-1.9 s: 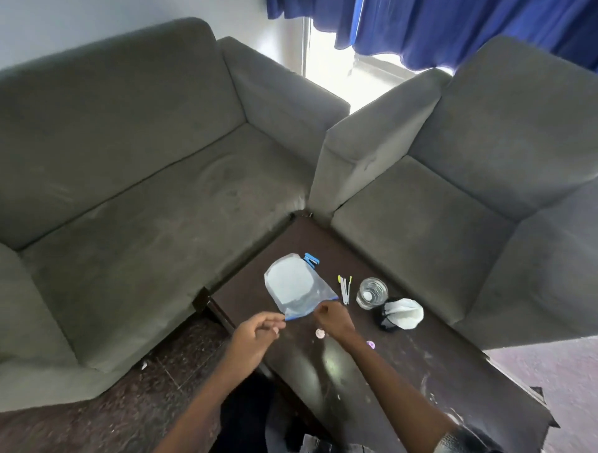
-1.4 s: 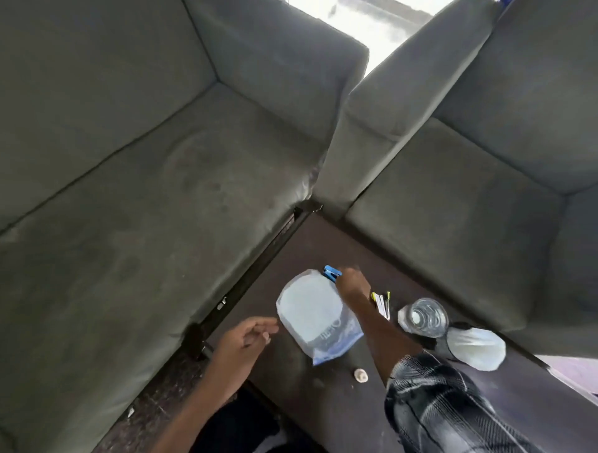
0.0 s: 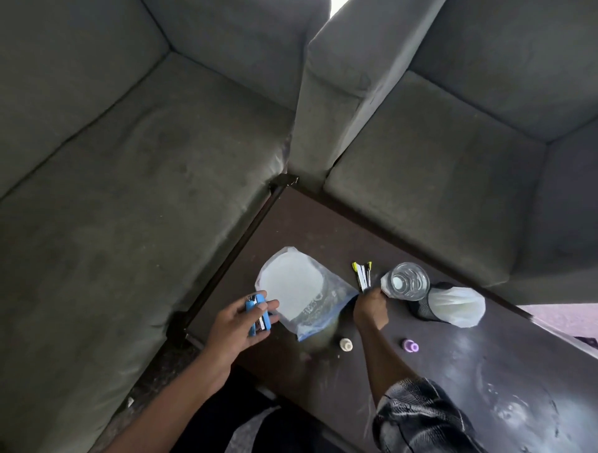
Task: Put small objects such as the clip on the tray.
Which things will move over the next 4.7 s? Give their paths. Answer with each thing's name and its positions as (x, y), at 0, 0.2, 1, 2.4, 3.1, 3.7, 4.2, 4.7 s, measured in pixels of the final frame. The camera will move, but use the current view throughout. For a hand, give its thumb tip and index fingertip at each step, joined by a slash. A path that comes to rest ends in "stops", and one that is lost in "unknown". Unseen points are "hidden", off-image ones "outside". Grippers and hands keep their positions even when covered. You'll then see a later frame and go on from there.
blue clip: (259, 313) (275, 316) outside hidden outside outside outside outside
white and yellow clip: (363, 277) (367, 295) outside hidden outside outside outside outside
left hand: (265, 302)/(269, 293) (282, 304)/(289, 303) outside unknown
right hand: (368, 295)/(374, 292) (366, 319)/(368, 320) outside unknown

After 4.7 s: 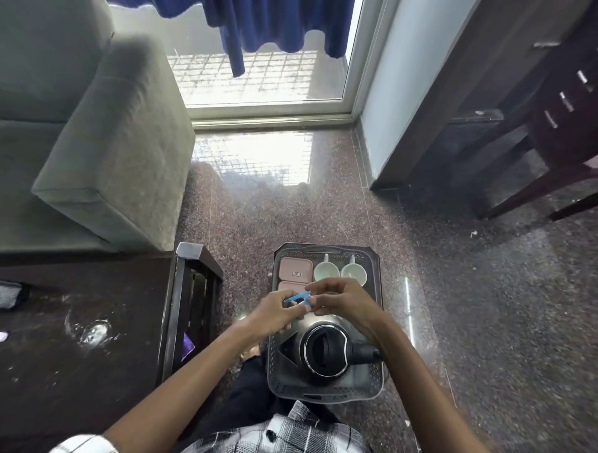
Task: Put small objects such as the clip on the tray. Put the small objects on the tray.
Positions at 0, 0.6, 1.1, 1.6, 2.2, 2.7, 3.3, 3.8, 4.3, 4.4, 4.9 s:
blue clip: (299, 299) (327, 302) (321, 296) stops
small purple bottle: (3, 336) (3, 336) (3, 336) (3, 336) (3, 336) (3, 336) (3, 336) (3, 336) outside outside outside
left hand: (310, 305)/(308, 302) (290, 308)/(295, 304) (275, 314)/(281, 309) (296, 312)/(302, 308) (168, 369)/(179, 359) outside outside outside outside outside outside
right hand: (310, 301)/(305, 292) (337, 307)/(341, 301) (332, 296)/(329, 292) (339, 290)/(335, 287) (192, 359)/(177, 365) outside outside outside outside outside outside

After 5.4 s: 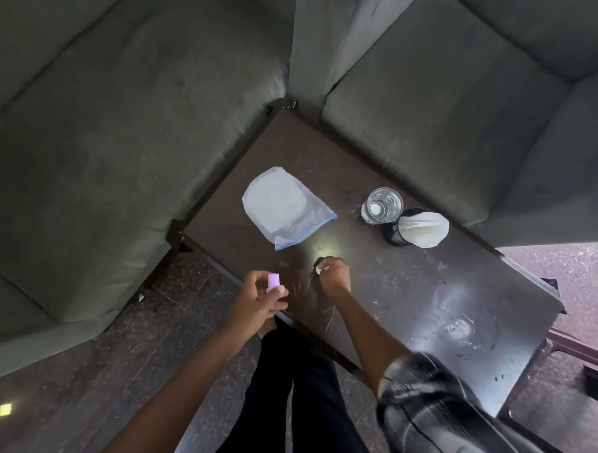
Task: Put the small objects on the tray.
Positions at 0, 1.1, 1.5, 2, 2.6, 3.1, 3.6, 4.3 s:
small purple bottle: (273, 282) outside outside outside outside outside outside outside
small cream bottle: (320, 268) outside outside outside outside outside outside outside
left hand: (282, 286)/(276, 277) outside outside outside outside outside outside outside
right hand: (329, 274)/(319, 271) outside outside outside outside outside outside outside

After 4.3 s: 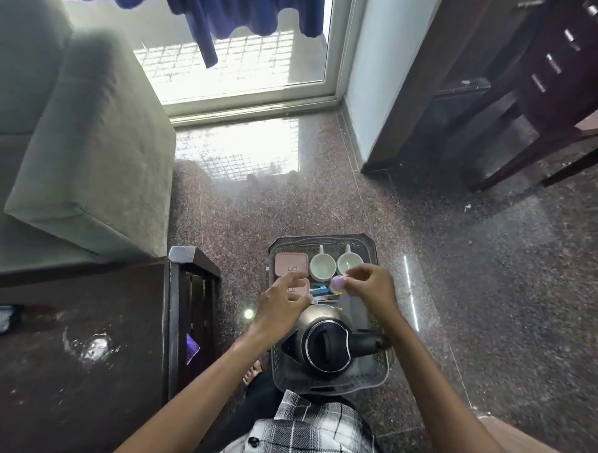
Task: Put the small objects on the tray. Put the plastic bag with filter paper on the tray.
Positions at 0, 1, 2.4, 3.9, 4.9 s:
left hand: (312, 294)/(310, 271) (288, 306)/(295, 297) outside outside outside
right hand: (337, 283)/(342, 280) (337, 283)/(343, 286) outside outside outside

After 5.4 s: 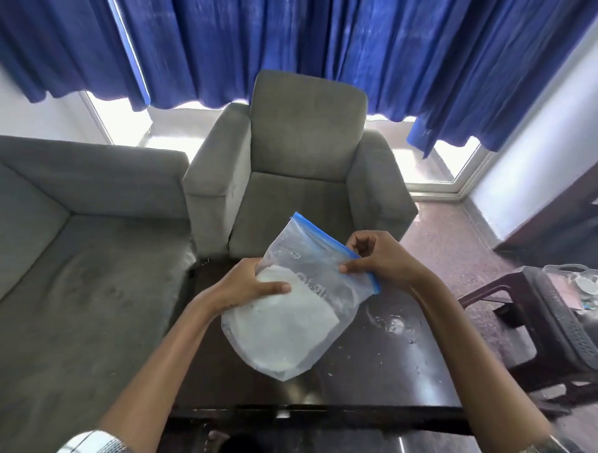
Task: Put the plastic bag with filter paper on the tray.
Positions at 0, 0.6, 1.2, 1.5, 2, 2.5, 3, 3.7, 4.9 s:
zip bag with filter paper: (294, 299) (323, 297) (320, 248) (324, 225) (318, 235) (320, 234) (324, 252) (365, 295) outside
left hand: (292, 286)/(289, 278) (332, 289)/(318, 272) (286, 216)/(297, 219) (293, 221)/(295, 209) (292, 210)/(263, 158) (284, 229)/(287, 211) (283, 226)/(287, 216) (335, 313)/(327, 301) outside
right hand: (337, 272)/(350, 260) (421, 270)/(420, 264) (367, 254)/(362, 241) (379, 211)/(373, 198) (367, 222)/(391, 178) (373, 230)/(365, 215) (379, 230)/(380, 219) (384, 291)/(369, 280) outside

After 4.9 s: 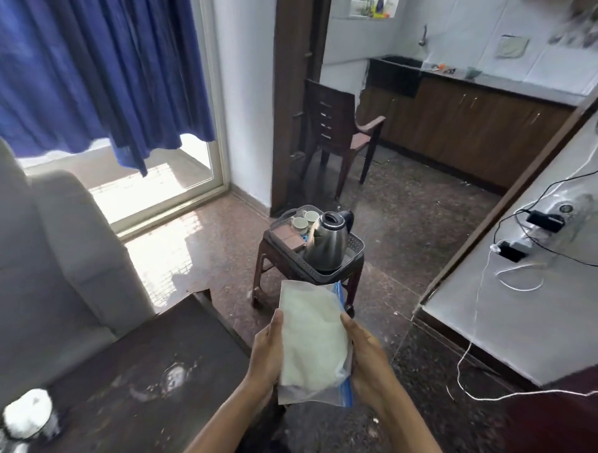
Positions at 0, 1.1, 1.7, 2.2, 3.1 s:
zip bag with filter paper: (314, 343) (376, 204) (349, 214) (345, 221) (342, 224)
left hand: (283, 309)/(301, 324) (341, 208)/(330, 200) (344, 229)/(331, 210) stops
right hand: (337, 318)/(324, 320) (381, 199)/(379, 197) (348, 208)/(347, 209) (350, 218)/(349, 215) (349, 223)/(350, 218)

